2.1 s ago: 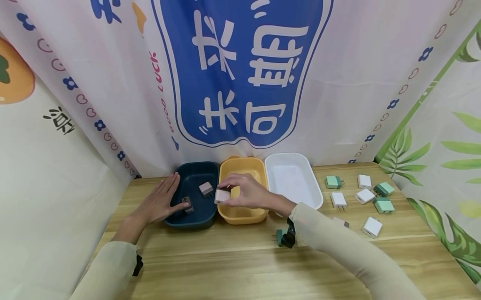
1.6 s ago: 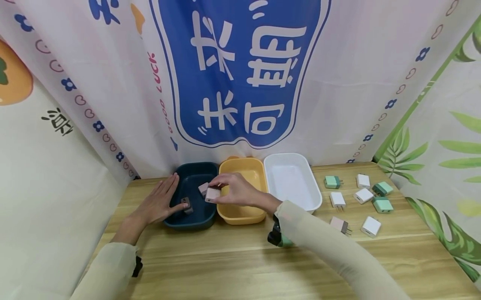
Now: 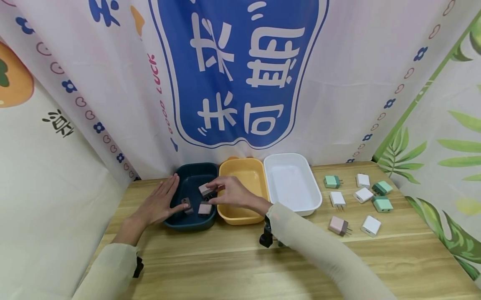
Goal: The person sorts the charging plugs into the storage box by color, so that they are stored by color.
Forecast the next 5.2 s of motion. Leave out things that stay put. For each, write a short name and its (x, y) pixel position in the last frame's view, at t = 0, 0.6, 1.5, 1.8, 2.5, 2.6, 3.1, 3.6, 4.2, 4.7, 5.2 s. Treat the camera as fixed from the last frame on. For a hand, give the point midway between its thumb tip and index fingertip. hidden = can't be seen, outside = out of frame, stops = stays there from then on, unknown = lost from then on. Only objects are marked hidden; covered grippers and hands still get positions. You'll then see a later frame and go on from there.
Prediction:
right hand: (202, 194) (213, 195) (238, 200) (246, 201) (269, 204) (272, 205) (291, 200) (310, 200) (326, 212) (328, 219) (330, 223)

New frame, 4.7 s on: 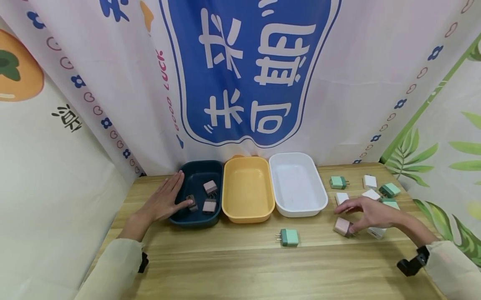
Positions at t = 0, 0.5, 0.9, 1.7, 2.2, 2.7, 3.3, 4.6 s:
pink charging plug: (343, 227) (344, 227) (345, 228) (344, 229) (344, 228) (344, 227) (334, 221) (289, 203)
right hand: (334, 220) (336, 224) (337, 226) (334, 230) (336, 228) (336, 227) (326, 221) (281, 205)

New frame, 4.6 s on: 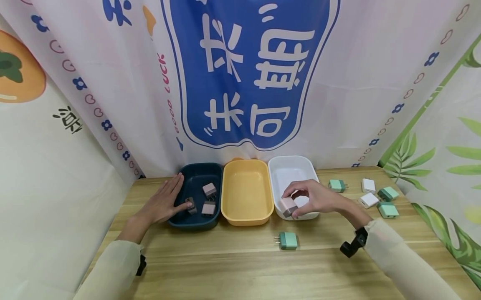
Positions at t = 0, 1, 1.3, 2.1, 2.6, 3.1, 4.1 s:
pink charging plug: (288, 206) (251, 197) (242, 199) (221, 202) (213, 204) (208, 207) (196, 219)
right hand: (280, 208) (243, 198) (233, 199) (214, 202) (206, 204) (201, 206) (216, 203)

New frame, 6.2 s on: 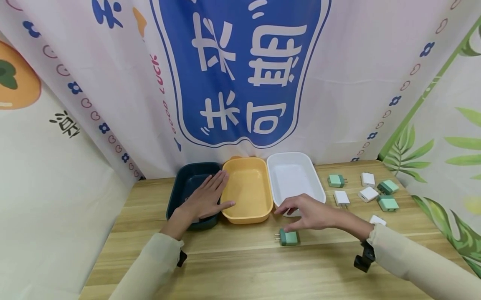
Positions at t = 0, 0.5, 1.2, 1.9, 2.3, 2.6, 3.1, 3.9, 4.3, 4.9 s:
green charging plug: (289, 238) (289, 238) (287, 236) (288, 236) (287, 235) (286, 237) (282, 238) (272, 219) (267, 207) (262, 196)
right hand: (272, 223) (277, 230) (279, 235) (279, 237) (279, 237) (278, 237) (273, 238) (264, 220) (260, 208) (255, 196)

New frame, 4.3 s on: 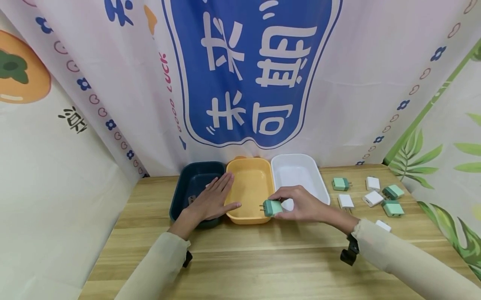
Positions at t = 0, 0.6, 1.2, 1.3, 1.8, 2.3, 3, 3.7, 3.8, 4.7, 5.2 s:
green charging plug: (273, 208) (267, 196) (267, 184) (266, 182) (264, 177) (257, 189) stops
right hand: (264, 209) (260, 197) (258, 185) (258, 183) (255, 179) (256, 177) (262, 176) (274, 175) (277, 176) (303, 173) (316, 174)

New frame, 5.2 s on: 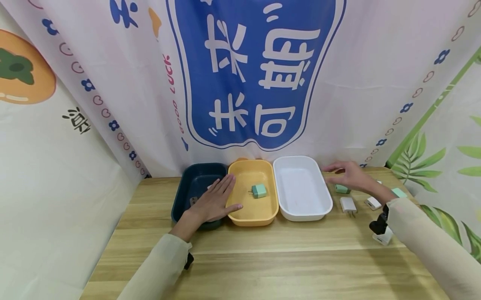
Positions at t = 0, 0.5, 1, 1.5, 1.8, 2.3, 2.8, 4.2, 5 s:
green charging plug: (343, 189) (343, 189) (343, 187) (341, 187) (341, 187) (341, 186) (340, 183) (320, 180) (299, 183)
right hand: (318, 176) (327, 180) (331, 185) (332, 187) (332, 187) (333, 186) (332, 183) (311, 180) (291, 184)

